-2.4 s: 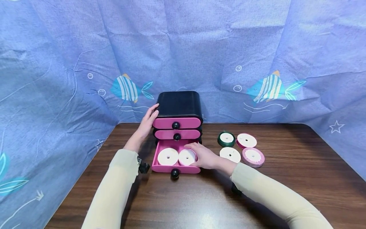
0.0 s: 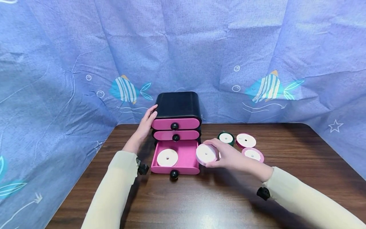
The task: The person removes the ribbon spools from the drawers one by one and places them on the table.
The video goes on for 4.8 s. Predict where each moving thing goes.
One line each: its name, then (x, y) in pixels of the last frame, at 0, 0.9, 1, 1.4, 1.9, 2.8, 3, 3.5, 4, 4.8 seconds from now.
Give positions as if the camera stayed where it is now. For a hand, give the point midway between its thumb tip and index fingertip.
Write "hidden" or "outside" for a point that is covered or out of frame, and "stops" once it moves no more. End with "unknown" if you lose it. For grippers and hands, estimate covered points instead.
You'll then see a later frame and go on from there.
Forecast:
lilac ribbon spool: (206, 155) (227, 170) (228, 170) (235, 176) stops
right hand: (205, 156) (226, 172) (228, 173) (234, 178) (234, 180) (231, 169) (223, 164) (198, 157) (179, 155) (165, 158)

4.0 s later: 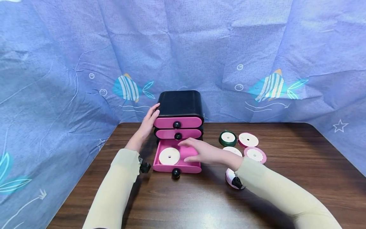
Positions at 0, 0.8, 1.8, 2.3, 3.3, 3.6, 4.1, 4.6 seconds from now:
cream white ribbon spool: (169, 157) (169, 157) (169, 157) (171, 155) (186, 155) (197, 152) (221, 157) (244, 160)
right hand: (181, 154) (167, 157) (167, 157) (169, 155) (183, 155) (195, 153) (220, 157) (243, 161)

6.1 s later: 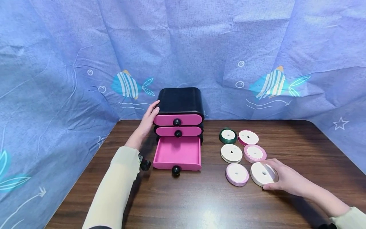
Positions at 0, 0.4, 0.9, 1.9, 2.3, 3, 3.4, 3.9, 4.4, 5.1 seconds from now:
right hand: (263, 177) (263, 171) (245, 163) (198, 172) (185, 180) (179, 177) (174, 174) (173, 173) (175, 165) (176, 163)

